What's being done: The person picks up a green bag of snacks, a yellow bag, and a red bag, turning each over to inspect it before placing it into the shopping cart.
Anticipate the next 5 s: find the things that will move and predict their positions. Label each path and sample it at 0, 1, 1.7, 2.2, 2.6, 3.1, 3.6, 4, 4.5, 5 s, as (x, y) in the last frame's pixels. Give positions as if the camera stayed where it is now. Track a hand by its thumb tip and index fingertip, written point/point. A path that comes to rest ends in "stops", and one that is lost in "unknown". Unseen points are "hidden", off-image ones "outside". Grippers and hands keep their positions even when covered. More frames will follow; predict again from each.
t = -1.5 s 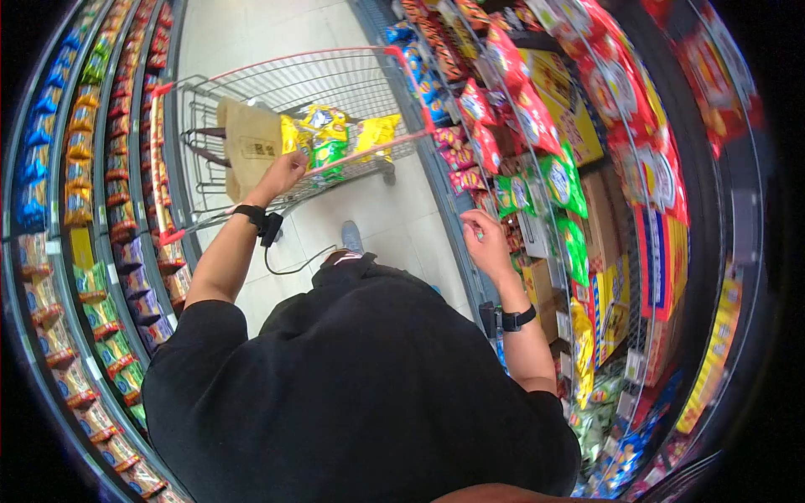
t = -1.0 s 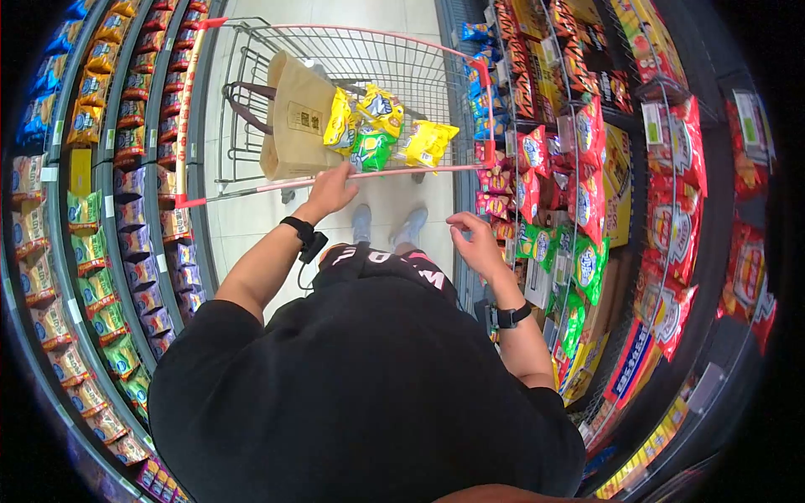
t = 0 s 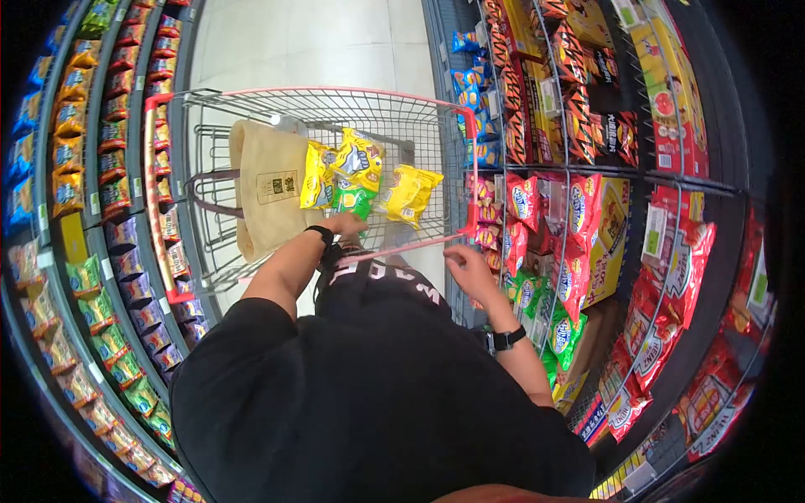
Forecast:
green Bugles snack bag: (352, 202) (405, 213) (487, 377) (484, 412) (477, 409) (509, 412) (478, 421) stops
left hand: (368, 230)/(363, 227) (401, 231)/(385, 236) (456, 436)/(467, 429) (493, 448)/(515, 430) (477, 449)/(507, 427) (485, 451)/(516, 440) (480, 459)/(502, 443) (503, 454)/(520, 444) (505, 445)/(514, 442) (510, 441)/(511, 439)
right hand: (449, 264)/(447, 254) (425, 280)/(427, 268) (487, 407)/(493, 394) (483, 458)/(493, 439) (478, 457)/(493, 437) (494, 448)/(512, 440) (486, 462)/(505, 447) stops

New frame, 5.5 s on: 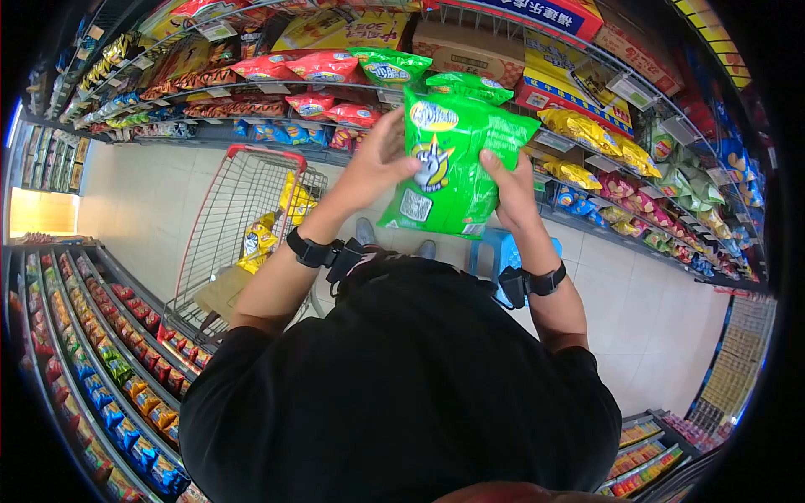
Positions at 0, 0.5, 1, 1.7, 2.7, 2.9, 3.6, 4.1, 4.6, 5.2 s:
green Bugles snack bag: (455, 163) (443, 148) (467, 141) (457, 196) (481, 167) (482, 171) (452, 128) (461, 124) stops
left hand: (427, 159)/(420, 111) (421, 136)/(425, 130) (423, 149)/(414, 120) (452, 205)/(463, 178) (421, 115)/(413, 116) (419, 117)/(412, 118) (407, 131)/(405, 128) (408, 130)/(407, 127) (387, 158)/(391, 154) (311, 248)/(312, 244)
right hand: (481, 154)/(482, 139) (472, 156)/(458, 149) (476, 171)/(485, 146) (474, 218)/(482, 177) (486, 184)/(500, 170) (488, 186)/(501, 171) (475, 147)/(471, 128) (466, 170)/(463, 158) (519, 124)/(515, 109) (432, 180)/(406, 177)

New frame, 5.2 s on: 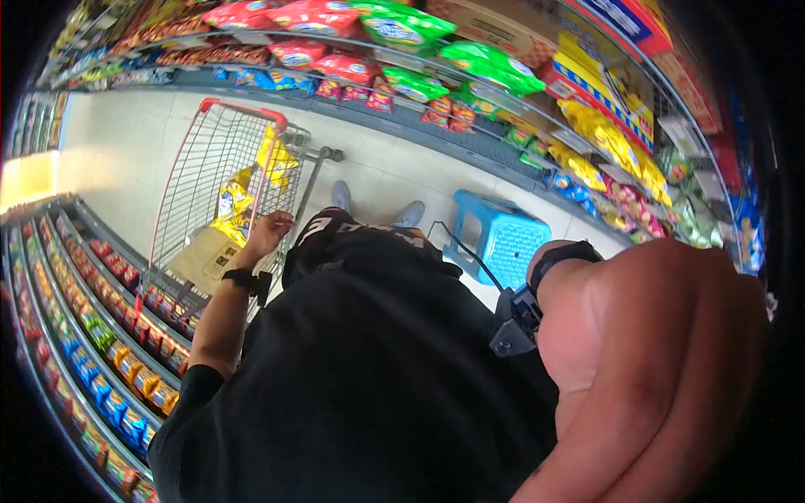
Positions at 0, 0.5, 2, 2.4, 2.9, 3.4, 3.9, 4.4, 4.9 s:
yellow Bugles snack bag: (235, 195) (235, 195) (219, 188) (253, 174) (525, 206) (476, 173) (426, 168) (460, 136) (422, 171)
left hand: (288, 224)/(289, 218) (225, 226)/(229, 218) (210, 195)/(207, 189) (236, 228)/(229, 192) (427, 329)/(461, 312) (453, 213)/(455, 137) (382, 185)/(397, 131) (393, 193)/(411, 129) (379, 176)/(395, 131)
right hand: (484, 472)/(453, 486) (134, 208)/(126, 209) (291, 223)/(289, 217) (405, 241)/(398, 228) (563, 254)/(542, 203) (475, 234)/(533, 188) (441, 214)/(453, 169) (447, 176)/(476, 146) (455, 212)/(478, 154)

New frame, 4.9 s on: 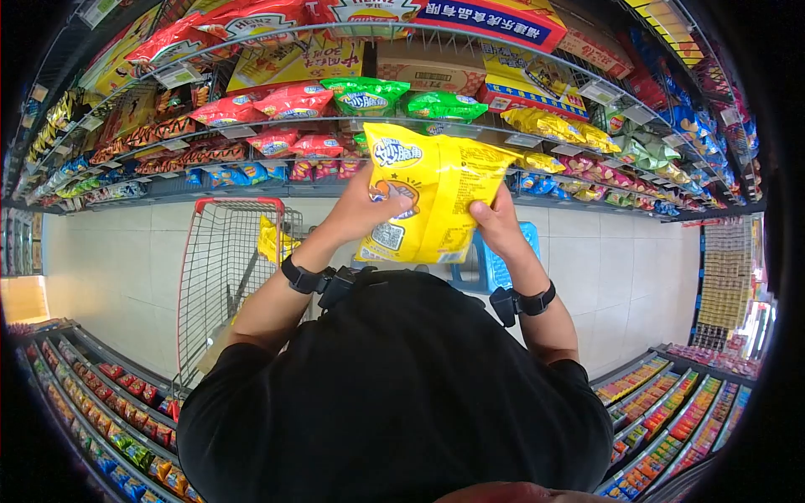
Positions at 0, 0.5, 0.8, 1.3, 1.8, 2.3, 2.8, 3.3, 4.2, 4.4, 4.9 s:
yellow Bugles snack bag: (430, 195) (416, 189) (404, 190) (398, 177) (395, 183) (518, 184) (553, 119) (510, 109) (504, 116) stops
left hand: (408, 202)/(405, 170) (395, 176)/(391, 157) (391, 180)/(390, 162) (359, 171)/(344, 149) (389, 202)/(375, 168) (511, 200)/(511, 163) (442, 116)/(460, 87) (434, 104)/(449, 87) (299, 311)/(295, 303) (271, 338)/(266, 332) (275, 338)/(274, 340)
right hand: (469, 204)/(466, 166) (446, 196)/(437, 181) (434, 189)/(424, 182) (406, 187)/(413, 170) (406, 231)/(405, 186) (538, 199)/(528, 160) (574, 139)/(578, 114) (524, 117)/(519, 96) (377, 207)/(367, 205) (323, 240)/(314, 239) (279, 267)/(273, 266)

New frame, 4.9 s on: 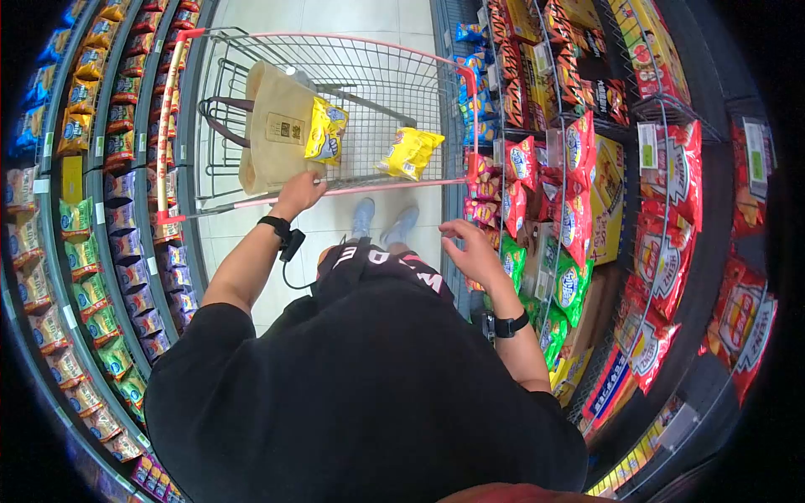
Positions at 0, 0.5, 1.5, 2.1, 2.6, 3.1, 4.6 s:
yellow Bugles snack bag: (326, 131) (326, 131) (338, 124) (446, 256) (405, 423) (426, 419) (502, 392)
left hand: (324, 184)/(317, 178) (313, 172)/(307, 165) (335, 151)/(338, 153) (401, 292)/(400, 292) (359, 417)/(361, 412) (433, 427)/(454, 415) (510, 390)/(523, 380)
right hand: (446, 239)/(444, 228) (453, 192)/(449, 181) (407, 203)/(408, 196) (432, 337)/(426, 319) (412, 440)/(418, 420) (417, 446)/(434, 434) (501, 418)/(503, 407)

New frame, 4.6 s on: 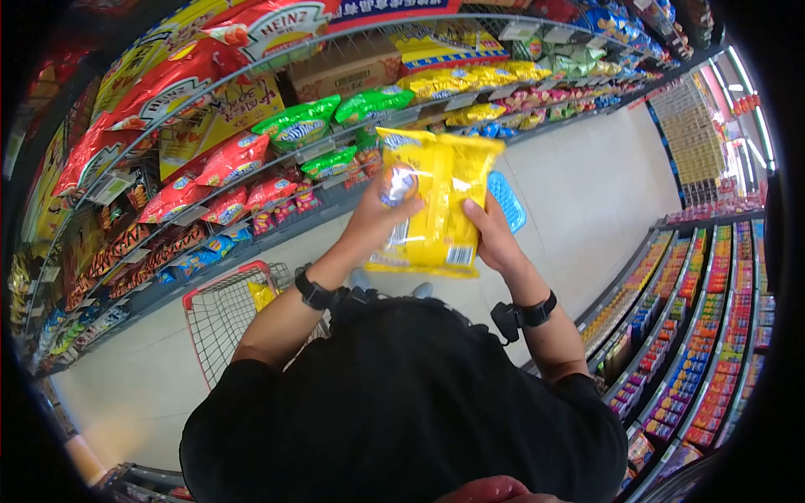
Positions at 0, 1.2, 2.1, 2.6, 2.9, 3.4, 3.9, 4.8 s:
green Bugles snack bag: (381, 131) (381, 131) (381, 131) (381, 131) (398, 136) (378, 149) (393, 141) (376, 150)
yellow Bugles snack bag: (431, 201) (501, 190) (452, 119) (450, 123) (442, 126) stops
left hand: (421, 202)/(409, 174) (514, 193)/(502, 173) (460, 121)/(456, 106) (459, 127)/(455, 110) (423, 119)/(409, 116) (386, 148)/(380, 134) (404, 150)/(396, 129) (351, 331)/(350, 323)
right hand: (464, 200)/(454, 185) (548, 177)/(530, 181) (514, 202)/(510, 201) (516, 245)/(513, 243) (518, 237)/(515, 235) (514, 234)/(511, 232) (542, 205)/(539, 202) (700, 304)/(699, 313)

